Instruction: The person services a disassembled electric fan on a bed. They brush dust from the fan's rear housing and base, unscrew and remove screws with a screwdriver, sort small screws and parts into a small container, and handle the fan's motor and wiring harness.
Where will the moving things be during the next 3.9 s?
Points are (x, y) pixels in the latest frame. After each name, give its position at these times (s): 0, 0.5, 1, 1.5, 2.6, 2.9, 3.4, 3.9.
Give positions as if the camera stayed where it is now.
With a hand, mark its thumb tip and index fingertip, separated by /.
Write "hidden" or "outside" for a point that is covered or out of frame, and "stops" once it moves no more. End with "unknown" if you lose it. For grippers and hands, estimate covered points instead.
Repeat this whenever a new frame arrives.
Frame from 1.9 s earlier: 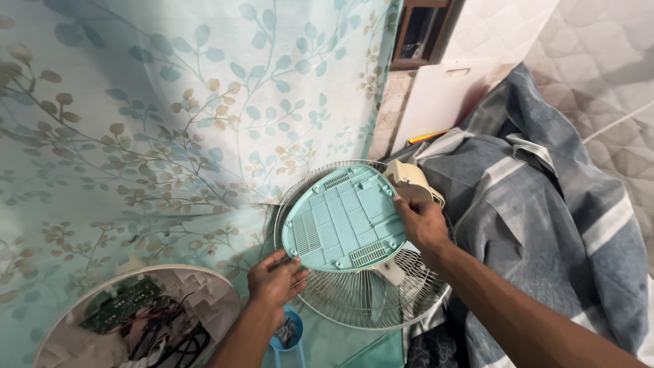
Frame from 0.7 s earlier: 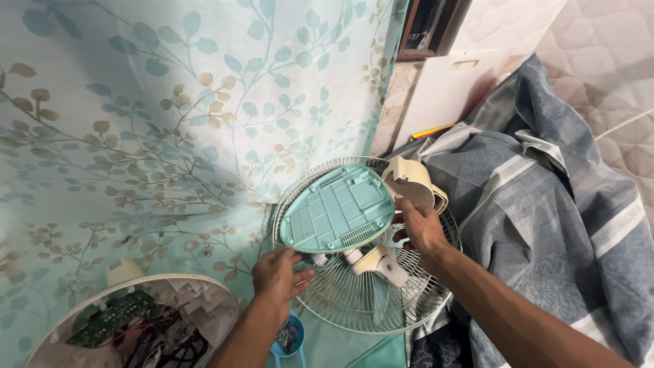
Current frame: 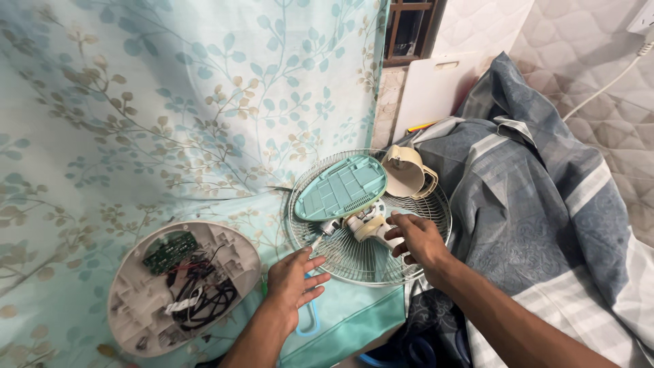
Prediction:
orange toothbrush with yellow bristles: hidden (131, 358) (131, 358) (131, 358) (153, 361) (152, 363) (147, 357) (120, 338)
left hand: (307, 251)/(311, 251) (280, 284)/(289, 279) (210, 317)/(225, 306) (83, 367)/(113, 354) outside outside outside outside
right hand: (396, 216)/(387, 224) (371, 249)/(359, 251) (308, 270)/(308, 278) (200, 317)/(206, 316) outside outside outside outside

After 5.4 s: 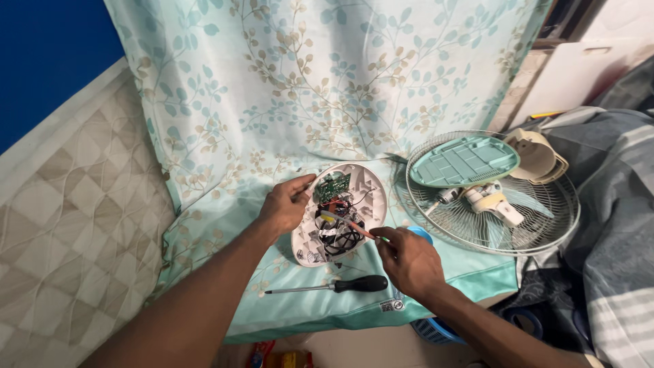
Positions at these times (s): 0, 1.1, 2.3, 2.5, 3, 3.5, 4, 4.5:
orange toothbrush with yellow bristles: (356, 227) (379, 244) (388, 245) (390, 239) (399, 225) (386, 233) (404, 221) (411, 239)
right hand: (380, 243)/(375, 236) (391, 251)/(383, 245) (401, 252)/(395, 247) (409, 249)/(405, 246) (409, 233)/(409, 231) (411, 234)/(403, 239) (418, 230)/(415, 227) (423, 243)/(422, 238)

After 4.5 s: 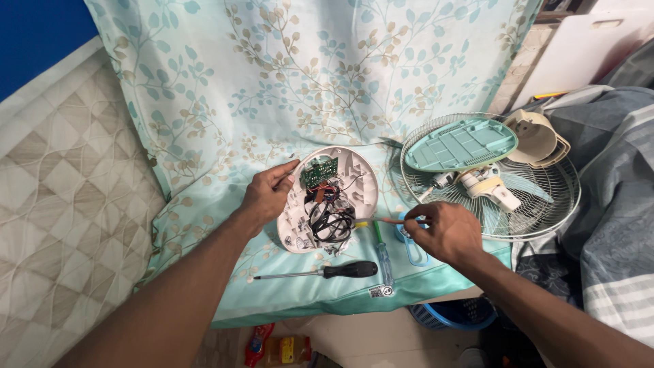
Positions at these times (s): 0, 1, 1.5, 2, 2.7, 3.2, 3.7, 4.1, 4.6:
orange toothbrush with yellow bristles: (393, 221) (390, 204) (380, 203) (373, 203) (340, 241) (318, 224) (328, 239) (319, 227) (329, 220)
right hand: (408, 226)/(409, 221) (407, 210)/(405, 201) (381, 203)/(390, 196) (381, 205)/(382, 198) (353, 245)/(350, 240) (334, 233)/(327, 225) (346, 251)/(342, 243) (334, 235)/(332, 231) (343, 225)/(343, 221)

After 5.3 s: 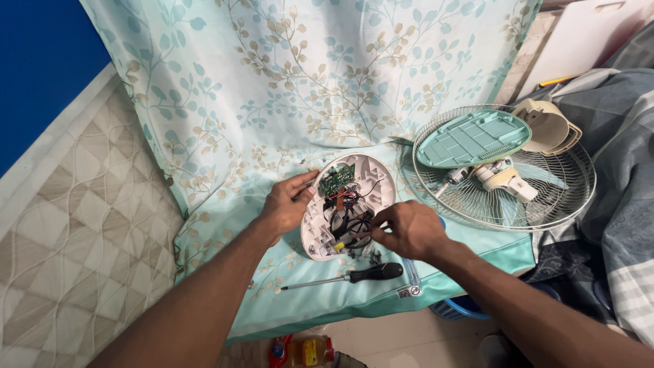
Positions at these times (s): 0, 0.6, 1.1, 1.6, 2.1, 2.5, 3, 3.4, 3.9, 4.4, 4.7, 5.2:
orange toothbrush with yellow bristles: (362, 236) (349, 229) (359, 220) (346, 217) (358, 232) (341, 244) (345, 252) (354, 248) (357, 255) (362, 256) (370, 255) (375, 254)
right hand: (378, 235)/(376, 230) (364, 234)/(361, 227) (378, 223)/(372, 215) (370, 225)/(365, 217) (380, 238)/(372, 230) (358, 251)/(355, 247) (364, 259)/(357, 254) (372, 254)/(365, 250) (371, 259)/(367, 257) (375, 260)/(373, 256) (385, 262)/(383, 257) (391, 260)/(389, 255)

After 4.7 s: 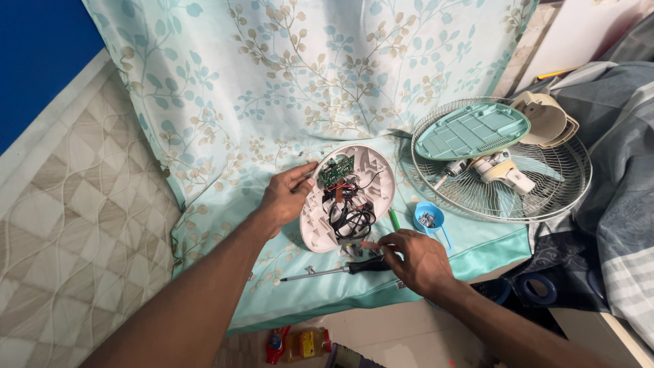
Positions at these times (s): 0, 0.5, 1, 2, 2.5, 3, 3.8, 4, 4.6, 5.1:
orange toothbrush with yellow bristles: (370, 245) (375, 245) (377, 244) (374, 248) (376, 242) (371, 225) (395, 226) (395, 228) (380, 223) (382, 221)
right hand: (385, 252)/(383, 247) (390, 250)/(389, 245) (390, 249)/(389, 245) (390, 254)/(388, 249) (391, 249)/(391, 242) (386, 234)/(385, 229) (409, 230)/(411, 227) (409, 231)/(412, 226) (387, 227)/(393, 228) (389, 224)/(392, 220)

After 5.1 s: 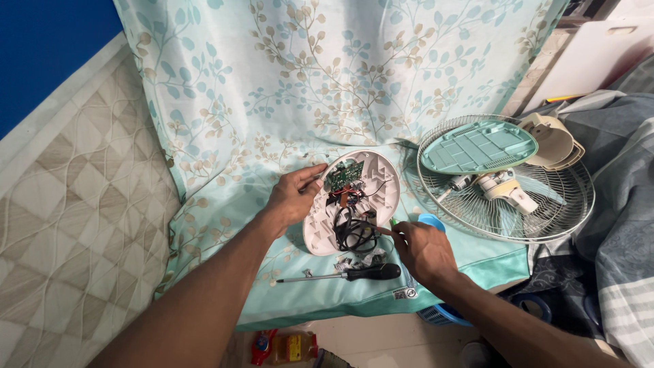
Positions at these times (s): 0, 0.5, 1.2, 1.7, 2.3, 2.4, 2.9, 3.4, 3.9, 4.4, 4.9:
orange toothbrush with yellow bristles: (385, 231) (392, 236) (384, 230) (386, 225) (383, 227) (378, 226) (378, 226) (364, 225) (369, 226) (373, 228) (390, 238)
right hand: (393, 235)/(396, 231) (404, 241)/(406, 237) (393, 233)/(396, 230) (395, 227)/(403, 223) (396, 234)/(399, 230) (389, 232)/(395, 229) (397, 226)/(397, 227) (383, 223)/(379, 225) (377, 227)/(382, 226) (381, 224)/(385, 224) (405, 246)/(413, 246)

